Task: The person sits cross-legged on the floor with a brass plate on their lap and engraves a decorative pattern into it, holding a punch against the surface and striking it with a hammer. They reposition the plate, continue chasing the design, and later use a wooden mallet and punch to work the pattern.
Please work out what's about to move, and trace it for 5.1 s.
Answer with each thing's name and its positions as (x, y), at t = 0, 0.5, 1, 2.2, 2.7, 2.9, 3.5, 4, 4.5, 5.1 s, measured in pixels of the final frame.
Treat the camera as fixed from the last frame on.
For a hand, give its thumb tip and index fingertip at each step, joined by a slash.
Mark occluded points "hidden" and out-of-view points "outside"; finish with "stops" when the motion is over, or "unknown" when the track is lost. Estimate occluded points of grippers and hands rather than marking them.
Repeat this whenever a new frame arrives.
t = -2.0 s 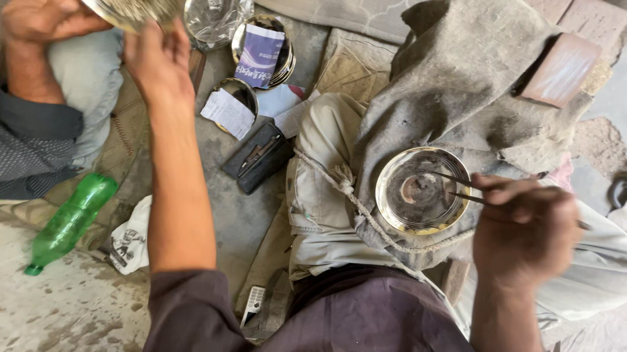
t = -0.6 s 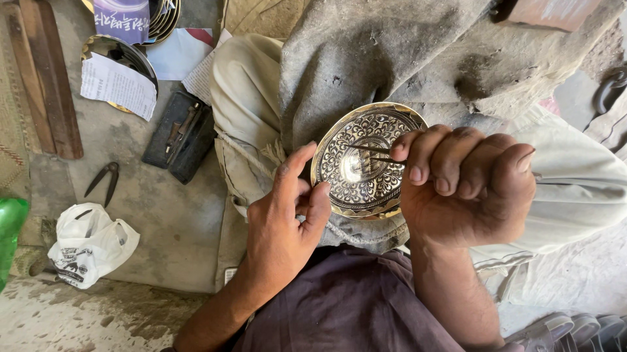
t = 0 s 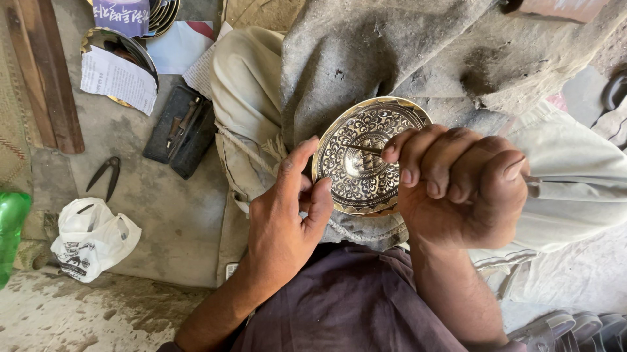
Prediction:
engraved brass plate: (370, 155) (371, 166) (377, 165) (379, 165) (379, 165) (380, 164) (382, 164) stops
metal divider compass: (379, 152) (419, 159) (388, 169) (376, 171) stops
left hand: (327, 185)/(311, 140) (316, 164)/(312, 130) (321, 160)/(318, 128) (324, 164)/(323, 127) (326, 164)/(323, 128) (327, 164)/(324, 127) (328, 164)/(326, 128) stops
right hand: (533, 165)/(459, 201) (613, 178)/(527, 202) (554, 204)/(476, 225) (533, 209)/(462, 231) (525, 213)/(457, 233) (523, 217)/(457, 233) (525, 219)/(457, 234) (528, 220)/(459, 236) (524, 219)/(457, 238) (476, 193)/(440, 214)

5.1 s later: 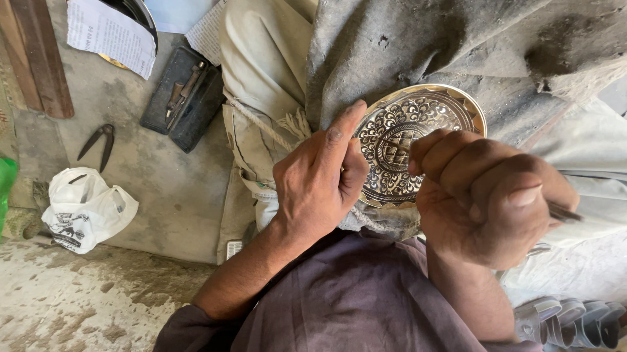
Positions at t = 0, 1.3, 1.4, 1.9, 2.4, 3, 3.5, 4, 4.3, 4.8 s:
engraved brass plate: (412, 147) (411, 145) (411, 146) (354, 201) (205, 211) (211, 205) (183, 204) stops
metal divider compass: (411, 154) (416, 141) (415, 140) (594, 188) (470, 158) (468, 165) stops
left hand: (352, 143)/(354, 102) (354, 143)/(354, 102) (355, 139)/(355, 100) (274, 155)/(265, 139) (182, 167)/(185, 156) (200, 141)/(200, 125) (215, 139)/(212, 125) (221, 141)/(218, 127) (223, 140)/(220, 126) (226, 141)/(222, 128)
right hand: (533, 187)/(476, 206) (531, 142)/(481, 170) (529, 149)/(481, 172) outside (486, 175)/(502, 165) (483, 178)/(496, 170) (479, 177)/(496, 169) (483, 178)/(501, 170) (484, 181)/(501, 173) (483, 183)/(501, 177)

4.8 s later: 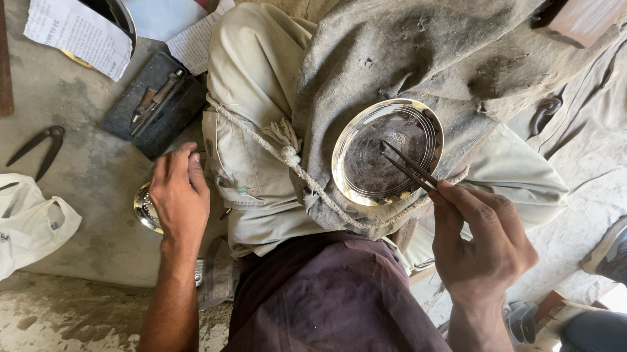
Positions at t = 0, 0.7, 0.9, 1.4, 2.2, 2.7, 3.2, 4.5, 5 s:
metal divider compass: (426, 179) (413, 175) (383, 149) (423, 185) (407, 166) (428, 170) (424, 156) (392, 145) (391, 145)
left hand: (196, 151)/(192, 138) (210, 146)/(207, 134) (312, 157)/(304, 138) (358, 145)/(355, 120) (360, 146)/(361, 120) (361, 146)/(362, 120) (359, 143)/(361, 118) (341, 130)/(348, 102) (340, 139)/(347, 110)
right hand: (438, 191)/(452, 185) (420, 194)/(429, 179) (399, 187)/(394, 160) (475, 201)/(424, 193) (443, 177)/(416, 168) (467, 194)/(428, 159) (438, 169)/(464, 179) (550, 160)/(467, 175) (515, 157)/(467, 176)

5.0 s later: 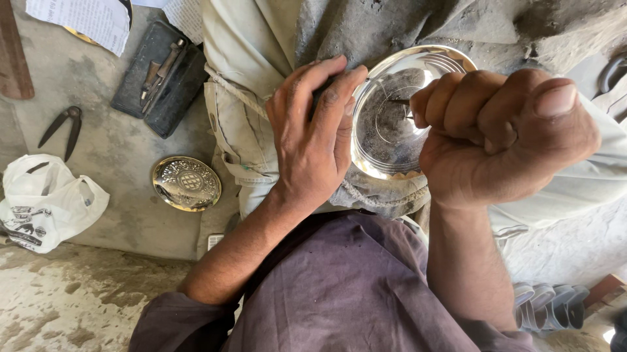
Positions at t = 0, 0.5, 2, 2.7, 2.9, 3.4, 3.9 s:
metal divider compass: (409, 109) (421, 108) (443, 129) (411, 104) (410, 106) (411, 106) (420, 103)
left hand: (353, 105)/(360, 70) (353, 104)/(361, 72) (410, 117)/(422, 84) (347, 83)/(352, 49) (347, 87)/(355, 54) stops
right hand: (572, 114)/(505, 142) (588, 114)/(516, 114) (601, 168)/(511, 183) (575, 110)/(490, 151) (586, 95)/(496, 152) (589, 95)/(499, 155) (602, 95)/(504, 142)

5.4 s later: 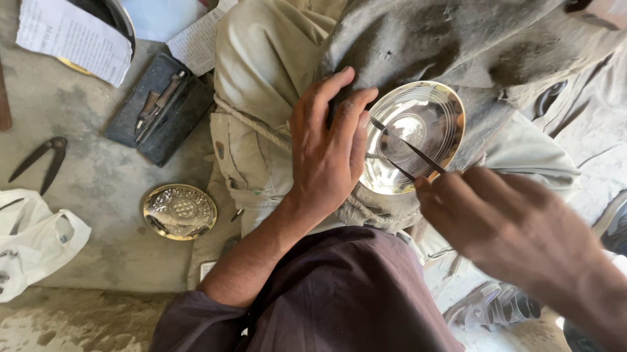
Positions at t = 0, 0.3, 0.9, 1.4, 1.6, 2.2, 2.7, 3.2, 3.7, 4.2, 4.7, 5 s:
metal divider compass: (423, 169) (405, 139) (390, 140) (425, 160) (420, 145) (449, 149) (404, 136) (408, 132) (450, 167) (397, 138) (428, 143) (423, 154)
plain brass plate with rings: (409, 138) (408, 138) (407, 139) (404, 138) (402, 137) (391, 130) (392, 132) (393, 132) (402, 136) (410, 134) stops
left hand: (366, 117)/(372, 90) (365, 116)/(371, 90) (365, 120)/(371, 95) (358, 118)/(365, 94) (358, 113)/(365, 89) (385, 137)/(398, 124) (341, 107)/(347, 74) (346, 108)/(355, 80) (353, 112)/(363, 82) (368, 113)/(379, 80) (383, 116)/(390, 80) (384, 115)/(392, 80)
right hand: (464, 193)/(429, 182) (485, 154)/(484, 156) (463, 148)/(448, 141) (430, 164)/(456, 186) (431, 152)/(448, 159) (428, 142)/(423, 132) (492, 143)/(454, 173) (504, 117)/(472, 155) (487, 175)/(476, 169) (427, 163)/(429, 163) (483, 159)/(479, 156) (454, 166)/(440, 159)

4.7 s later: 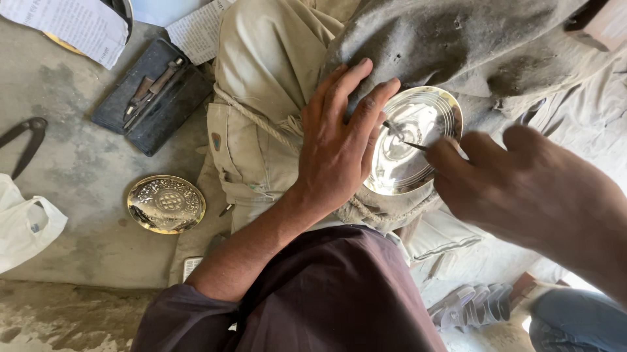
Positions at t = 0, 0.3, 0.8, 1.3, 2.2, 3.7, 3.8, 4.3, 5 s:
metal divider compass: (421, 148) (417, 158) (416, 156) (406, 137) (405, 135) (447, 174) (439, 172) (409, 173) (399, 154)
plain brass plate with rings: (410, 140) (411, 140) (410, 140) (400, 135) (392, 135) (406, 141) (407, 141) (406, 144) (403, 144)
left hand: (382, 118)/(392, 83) (383, 117)/(393, 84) (381, 118)/(392, 84) (381, 117)/(387, 89) (338, 105)/(362, 75) (359, 117)/(379, 88) (359, 119)/(381, 89) (369, 130)/(384, 92) (355, 125)/(377, 95)
right hand: (473, 166)/(469, 163) (446, 171)/(432, 164) (465, 189)/(433, 160) (425, 139)/(453, 143) (509, 132)/(456, 166) (456, 187)/(478, 183) (443, 185)/(459, 173) (418, 201)/(400, 179) (423, 168)/(404, 158)

